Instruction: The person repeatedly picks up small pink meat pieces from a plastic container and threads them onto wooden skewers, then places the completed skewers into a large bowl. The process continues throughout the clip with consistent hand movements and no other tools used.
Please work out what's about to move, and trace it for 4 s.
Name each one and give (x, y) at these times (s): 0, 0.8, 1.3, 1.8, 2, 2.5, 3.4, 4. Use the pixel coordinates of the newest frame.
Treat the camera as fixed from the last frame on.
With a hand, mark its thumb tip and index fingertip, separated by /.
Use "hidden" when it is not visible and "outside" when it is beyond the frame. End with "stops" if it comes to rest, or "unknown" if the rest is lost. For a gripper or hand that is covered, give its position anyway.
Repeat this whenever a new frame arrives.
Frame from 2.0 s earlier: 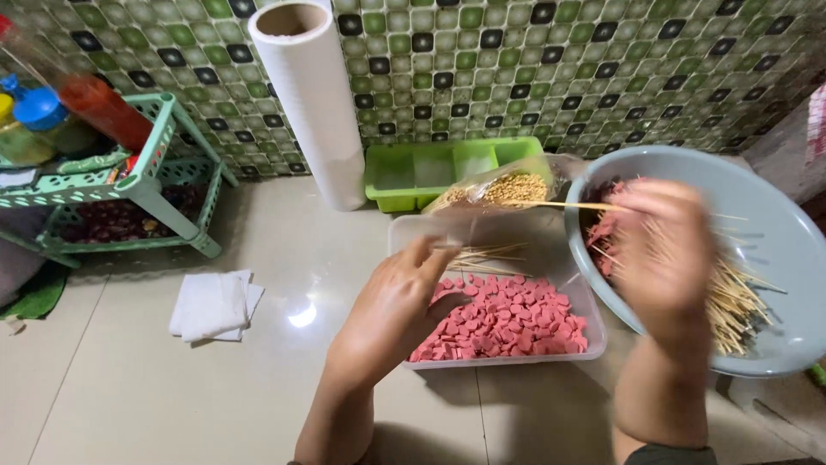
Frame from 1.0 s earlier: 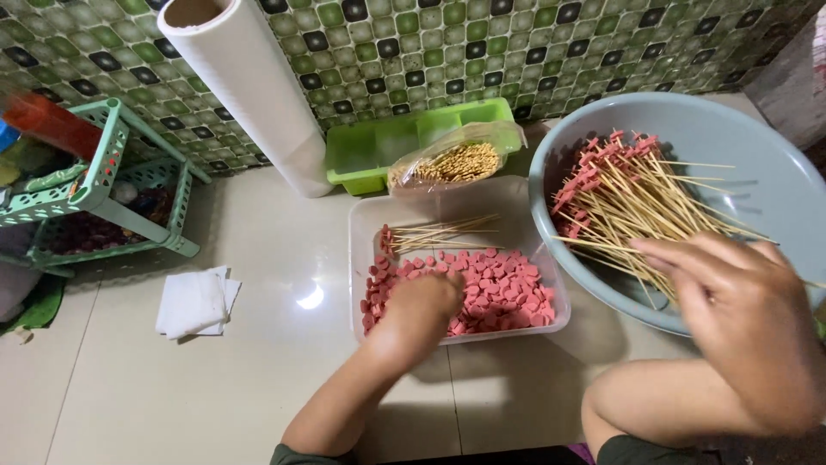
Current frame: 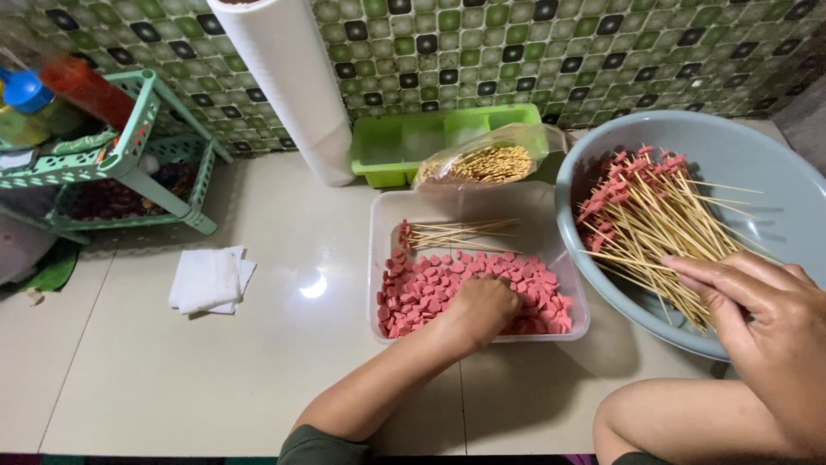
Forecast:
thin wooden skewer: (690, 271) (588, 254) (596, 256) (555, 261) hidden hidden hidden hidden
small pink meat slice: hidden (472, 247) (479, 252) (472, 270) hidden hidden hidden hidden
left hand: (497, 308)/(500, 316) (469, 258)/(479, 231) (480, 265)/(481, 238) (418, 265)/(411, 222) (413, 272)/(408, 229) (402, 265)/(395, 234) (424, 273)/(419, 248) (480, 277)/(464, 281)
right hand: (691, 284)/(664, 258) (604, 254)/(559, 238) (589, 262)/(549, 239) (539, 265)/(528, 264) (501, 246)/(502, 258) (502, 231)/(482, 231) (513, 160)/(510, 156) (743, 227)/(738, 231)

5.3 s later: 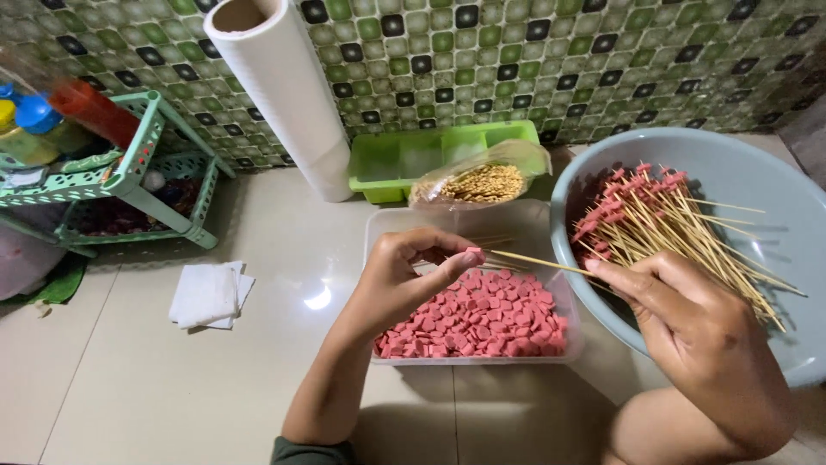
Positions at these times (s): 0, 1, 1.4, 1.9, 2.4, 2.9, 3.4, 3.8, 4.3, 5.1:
thin wooden skewer: (607, 275) (564, 288) (544, 285) hidden hidden hidden hidden hidden hidden hidden
thin wooden skewer: hidden hidden hidden hidden hidden hidden hidden (503, 193) (583, 288) (671, 348)
small pink meat slice: (475, 254) (461, 269) (448, 279) hidden hidden hidden hidden hidden hidden hidden
left hand: (476, 260)/(482, 256) (458, 289)/(446, 266) (425, 296)/(409, 271) (353, 296)/(341, 262) (360, 284)/(350, 247) (397, 288)/(391, 257) (408, 285)/(409, 259) (412, 287)/(412, 253) (440, 303)/(449, 300) (523, 311)/(525, 308)
right hand: (634, 294)/(588, 267) (596, 298)/(541, 270) (547, 294)/(529, 274) (493, 246)/(481, 253) (497, 198)/(478, 190) (478, 197)/(475, 186) (464, 194)/(466, 191) (531, 196)/(528, 191) (688, 304)/(735, 332) (696, 346)/(642, 325)

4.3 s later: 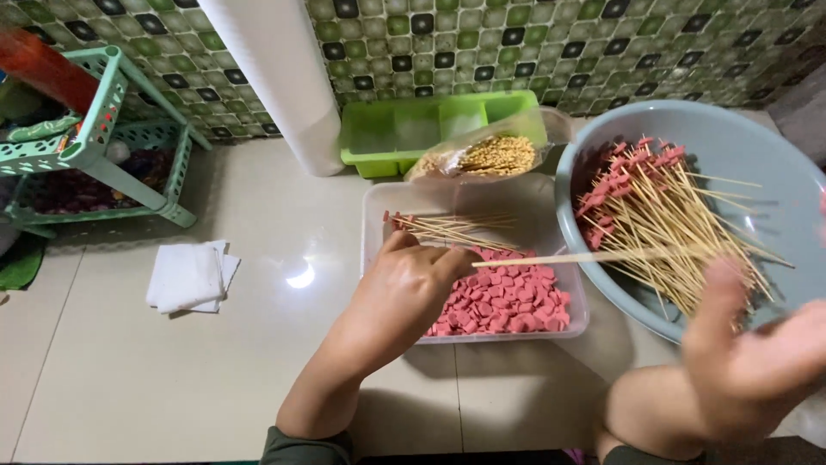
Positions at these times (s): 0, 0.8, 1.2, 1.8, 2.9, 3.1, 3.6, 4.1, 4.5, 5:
thin wooden skewer: (607, 256) (705, 313) (707, 298) (641, 265) (620, 266) (593, 249) hidden hidden hidden hidden
small pink meat slice: hidden hidden hidden (516, 242) (500, 251) (492, 256) hidden hidden hidden hidden
left hand: (458, 274)/(468, 271) (526, 282)/(527, 279) (533, 300)/(533, 296) (520, 251)/(525, 229) (501, 280)/(491, 236) (437, 249)/(426, 217) (351, 266)/(334, 225) (389, 301)/(384, 260) (407, 294)/(399, 254) (466, 279)/(467, 272)
right hand: (720, 269)/(765, 296) (729, 311)/(677, 291) (726, 305)/(681, 280) (671, 287)/(623, 261) (641, 281)/(603, 259) (608, 255)/(589, 250) (478, 205)/(470, 208) (505, 170)/(495, 158) (531, 154)/(508, 154) (719, 247)/(710, 245)

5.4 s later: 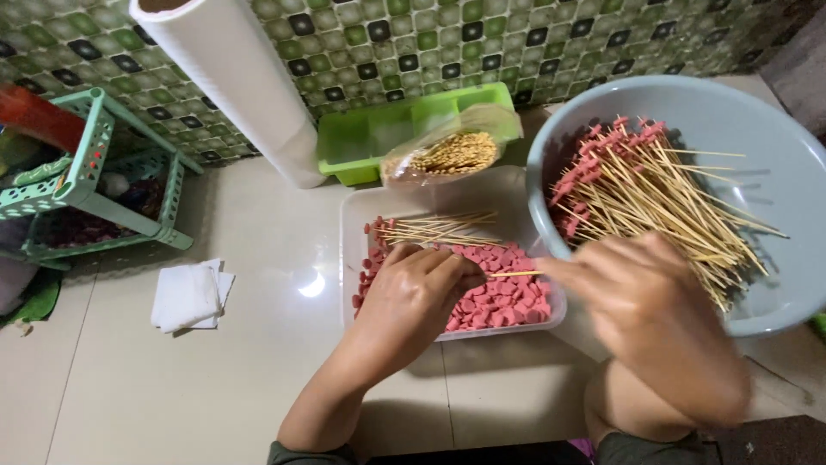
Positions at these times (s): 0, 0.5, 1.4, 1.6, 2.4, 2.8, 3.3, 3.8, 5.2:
thin wooden skewer: (581, 270) (658, 270) (614, 251) (613, 252) (600, 247) (484, 253) hidden hidden hidden
small pink meat slice: hidden hidden (479, 244) (477, 242) (480, 238) (411, 264) hidden hidden hidden
left hand: (472, 276)/(470, 276) (513, 258)/(505, 265) (475, 247)/(485, 243) (470, 246)/(480, 240) (437, 263)/(423, 224) (315, 259)/(309, 214) (300, 260)/(275, 211) (327, 269)/(303, 224) (463, 282)/(452, 285)
right hand: (602, 287)/(543, 264) (682, 279)/(625, 259) (643, 259)/(591, 239) (646, 261)/(591, 244) (623, 257)/(592, 245) (506, 248)/(490, 258) (451, 215)/(443, 219) (440, 163)/(446, 152) (603, 266)/(557, 226)

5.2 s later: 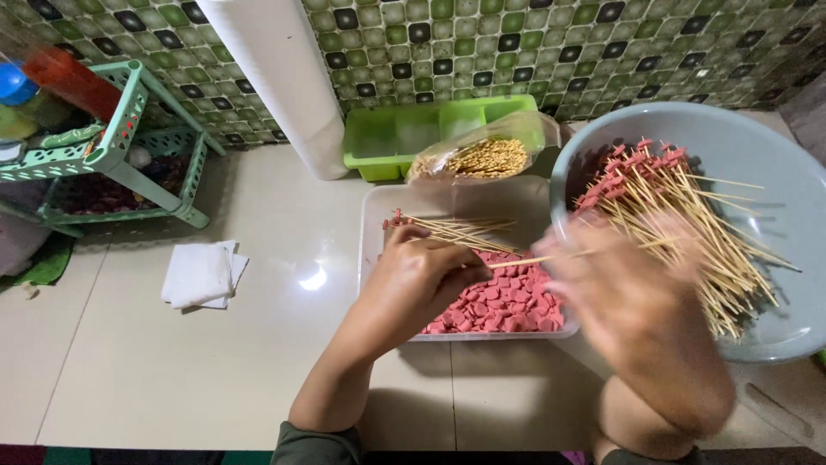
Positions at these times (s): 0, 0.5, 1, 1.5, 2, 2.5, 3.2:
thin wooden skewer: (574, 254) (647, 270) (633, 262) (612, 254) (613, 264) (517, 246) hidden
small pink meat slice: hidden hidden (500, 234) (492, 236) (492, 250) (440, 258) hidden
left hand: (488, 277)/(475, 279) (481, 281)/(484, 282) (497, 242)/(507, 221) (492, 254)/(497, 222) (500, 267)/(499, 241) (393, 257)/(384, 210) (416, 271)/(411, 233)
right hand: (628, 273)/(585, 231) (665, 282)/(615, 260) (642, 276)/(598, 251) (633, 271)/(585, 245) (626, 277)/(575, 250) (510, 246)/(507, 251) (472, 162)/(467, 155)

